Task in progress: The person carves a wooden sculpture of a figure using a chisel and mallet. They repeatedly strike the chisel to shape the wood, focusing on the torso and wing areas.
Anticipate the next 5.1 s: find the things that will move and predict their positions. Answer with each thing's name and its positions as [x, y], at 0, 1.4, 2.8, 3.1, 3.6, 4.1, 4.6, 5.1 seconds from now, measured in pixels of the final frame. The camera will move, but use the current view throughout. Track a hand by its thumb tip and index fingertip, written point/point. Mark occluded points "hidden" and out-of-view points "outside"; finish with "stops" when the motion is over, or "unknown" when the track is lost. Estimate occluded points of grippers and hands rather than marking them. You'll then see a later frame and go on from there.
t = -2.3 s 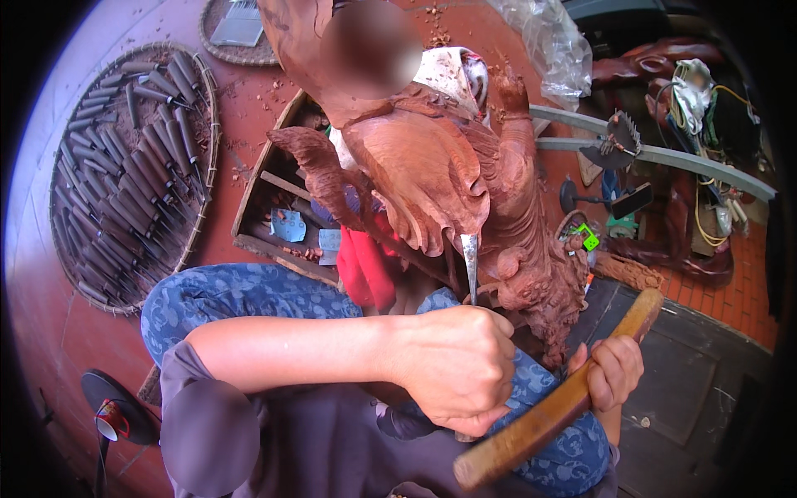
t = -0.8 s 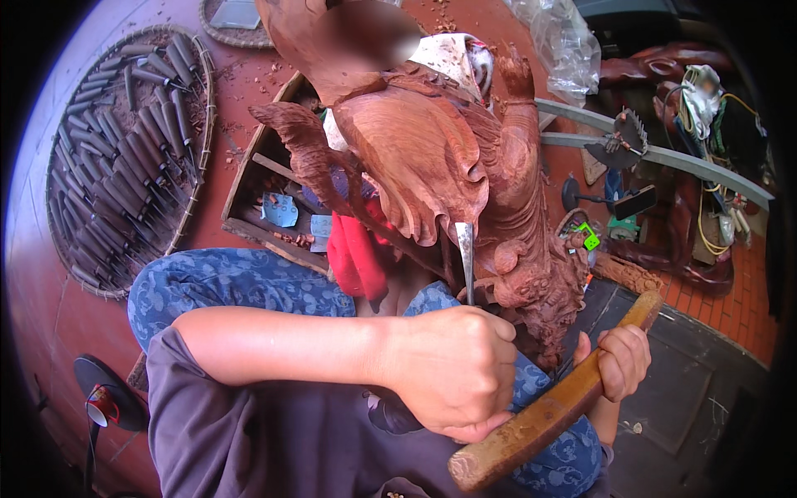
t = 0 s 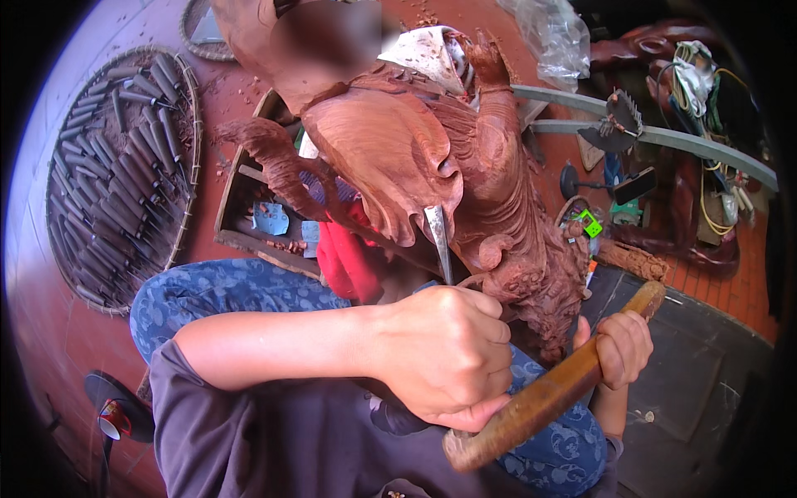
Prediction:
steel carving chisel: [443, 253] [406, 222] [415, 267] [421, 266] [439, 279] [443, 268] [442, 260] [438, 253]
long wooden mallet: [560, 386] [549, 357] [571, 373] [582, 367] [587, 371] [589, 380] [590, 376] [596, 356]
left hand: [497, 401]/[464, 379] [513, 363]/[481, 349] [483, 409]/[449, 383] [496, 396]/[461, 375] [509, 430]/[479, 397] [513, 427]/[475, 398] [510, 411]/[471, 387] [513, 392]/[482, 370]
right hand: [584, 323]/[601, 343] [576, 294]/[595, 311] [580, 314]/[601, 338] [583, 304]/[606, 323] [594, 305]/[616, 322] [590, 321]/[614, 338] [590, 310]/[611, 328] [591, 293]/[612, 310]

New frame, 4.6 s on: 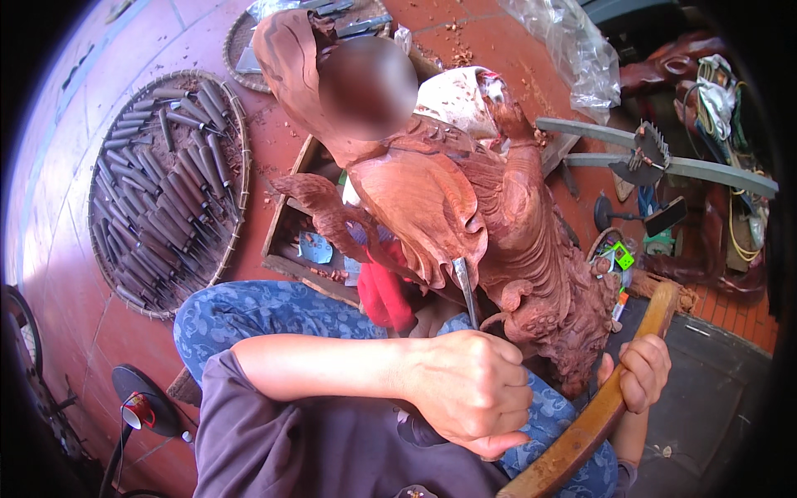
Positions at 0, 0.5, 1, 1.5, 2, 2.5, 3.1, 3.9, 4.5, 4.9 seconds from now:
steel carving chisel: [470, 299] [467, 292] [467, 288] [453, 270] [468, 313] [466, 305] [461, 289] [481, 292] [483, 262] [496, 320]
long wooden mallet: [601, 411] [609, 391] [602, 373] [599, 366] [602, 401] [599, 402] [603, 399] [631, 395] [659, 397] [614, 411]
left hand: [518, 438]/[486, 414] [524, 421]/[497, 399] [539, 404]/[510, 389] [549, 396]/[510, 387] [523, 448]/[493, 429] [524, 439]/[494, 419] [535, 415]/[501, 399] [602, 398]/[583, 385] [653, 308]/[621, 309] [538, 467]/[512, 438]
right hand: [608, 347]/[625, 366] [610, 330]/[628, 348] [617, 312]/[632, 329] [619, 309]/[634, 324] [610, 343]/[631, 359] [605, 347]/[626, 364] [606, 332]/[625, 347] [619, 320]/[642, 328] [633, 331]/[648, 333] [595, 356]/[627, 361]

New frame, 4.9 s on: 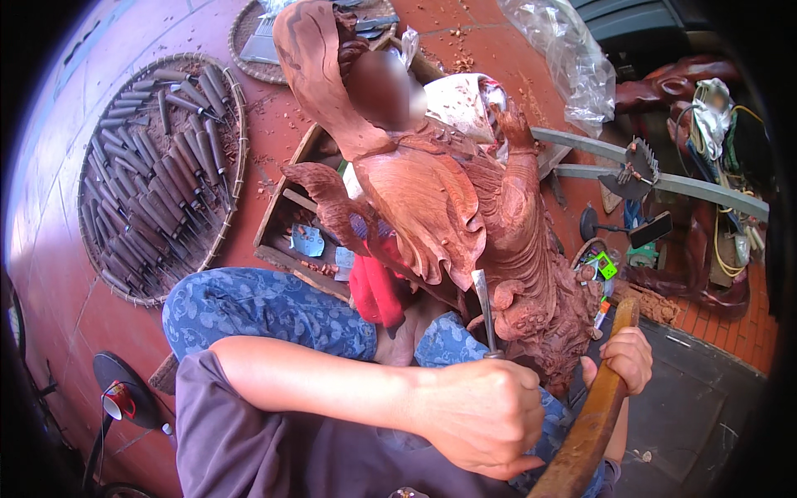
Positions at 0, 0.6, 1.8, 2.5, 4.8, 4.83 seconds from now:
steel carving chisel: [487, 319] [462, 297] [473, 278] [474, 262] [458, 275] [459, 276]
long wooden mallet: [598, 411] [576, 406] [597, 381] [597, 375] [579, 372] [579, 376]
left hand: [526, 462]/[501, 433] [530, 423]/[502, 403] [540, 397]/[509, 380] [545, 386]/[511, 367] [538, 386]/[504, 378] [537, 387]/[503, 378]
right hand: [579, 358]/[610, 363] [550, 380]/[603, 360] [595, 318]/[615, 333] [590, 311]/[613, 323] [586, 315]/[606, 328] [585, 315]/[605, 328]

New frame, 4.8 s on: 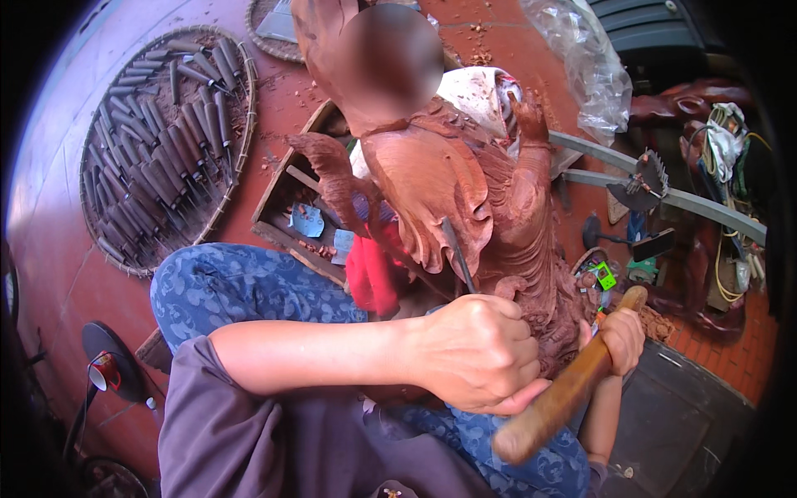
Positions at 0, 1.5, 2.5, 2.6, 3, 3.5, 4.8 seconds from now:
steel carving chisel: [461, 261] [470, 248] [472, 253] [472, 252] [464, 241] [450, 225] [475, 264]
long wooden mallet: [574, 378] [569, 384] [576, 396] [578, 396] [576, 383] [568, 377] [576, 396]
left hand: [532, 384]/[499, 372] [540, 380]/[502, 364] [538, 388]/[501, 368] [535, 394]/[497, 373] [529, 374]/[493, 355] [521, 358]/[483, 341] [528, 405]/[497, 383]
right hand: [585, 317]/[605, 332] [583, 317]/[605, 330] [583, 328]/[610, 344] [587, 323]/[611, 343] [583, 316]/[604, 332] [583, 310]/[602, 326] [586, 333]/[609, 348]

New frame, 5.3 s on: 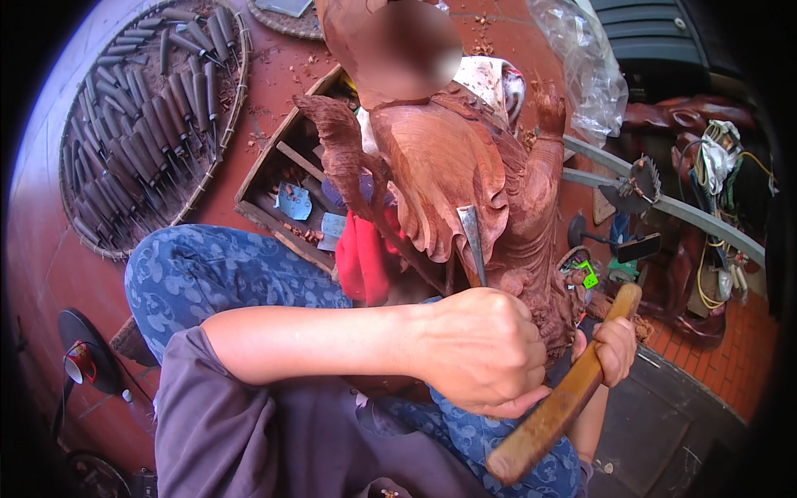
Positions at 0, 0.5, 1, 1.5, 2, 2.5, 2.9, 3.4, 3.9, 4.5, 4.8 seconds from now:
steel carving chisel: [476, 251] [480, 257] [482, 259] [476, 249] [460, 226] [481, 314] [474, 293] [478, 280] [478, 278] [467, 248] [475, 283]
long wooden mallet: [572, 391] [578, 392] [575, 399] [570, 382] [562, 368] [556, 415] [537, 428] [530, 422] [546, 415] [554, 401] [552, 414]
left hand: [531, 394]/[499, 373] [533, 413]/[505, 388] [543, 410]/[509, 389] [538, 390]/[504, 373] [537, 368]/[502, 353] [483, 468]/[466, 437] [473, 456]/[463, 423] [461, 434]/[459, 399] [477, 429]/[466, 398] [496, 392]/[473, 371] [489, 437]/[467, 411]
right hand: [581, 324]/[601, 340] [580, 326]/[603, 341] [578, 335]/[604, 352] [576, 317]/[597, 332] [577, 312]/[596, 327] [555, 356]/[586, 371] [536, 372]/[568, 389] [544, 366]/[570, 386] [574, 361]/[593, 382] [575, 344]/[590, 361] [572, 350]/[592, 370]

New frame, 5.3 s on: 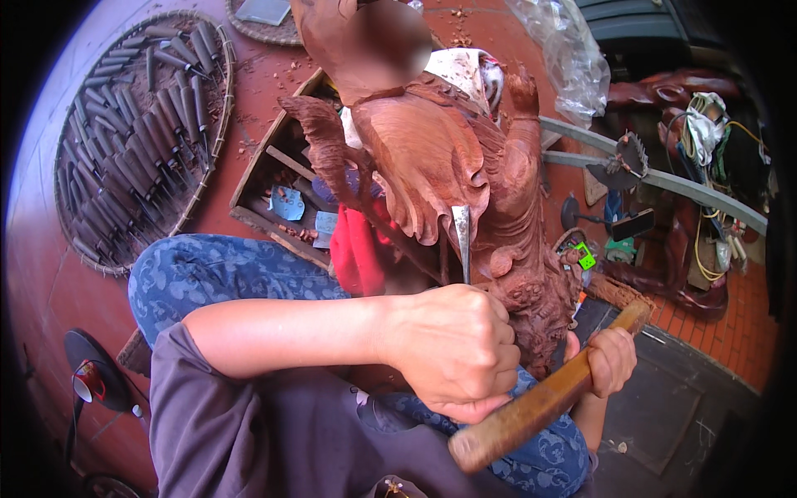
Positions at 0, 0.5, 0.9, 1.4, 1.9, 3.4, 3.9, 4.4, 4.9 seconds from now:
steel carving chisel: [464, 251] [465, 243] [462, 232] [461, 223] [446, 205] [454, 191] [461, 217] [450, 206] [463, 239]
long wooden mallet: [553, 391] [559, 389] [552, 370] [556, 367] [557, 366] [569, 348] [568, 356] [566, 347] [565, 374]
left hand: [496, 401]/[475, 374] [496, 393]/[478, 362] [499, 385]/[479, 355] [504, 381]/[482, 352] [517, 362]/[486, 342] [538, 338]/[503, 322] [533, 354]/[498, 338] [525, 348]/[492, 330] [521, 385]/[491, 361]
right hand: [572, 330]/[593, 347] [574, 324]/[594, 342] [572, 315]/[593, 334] [574, 307]/[597, 326] [576, 302]/[597, 316] [578, 288]/[600, 302] [576, 292]/[600, 305] [577, 286]/[598, 298] [571, 306]/[598, 320]

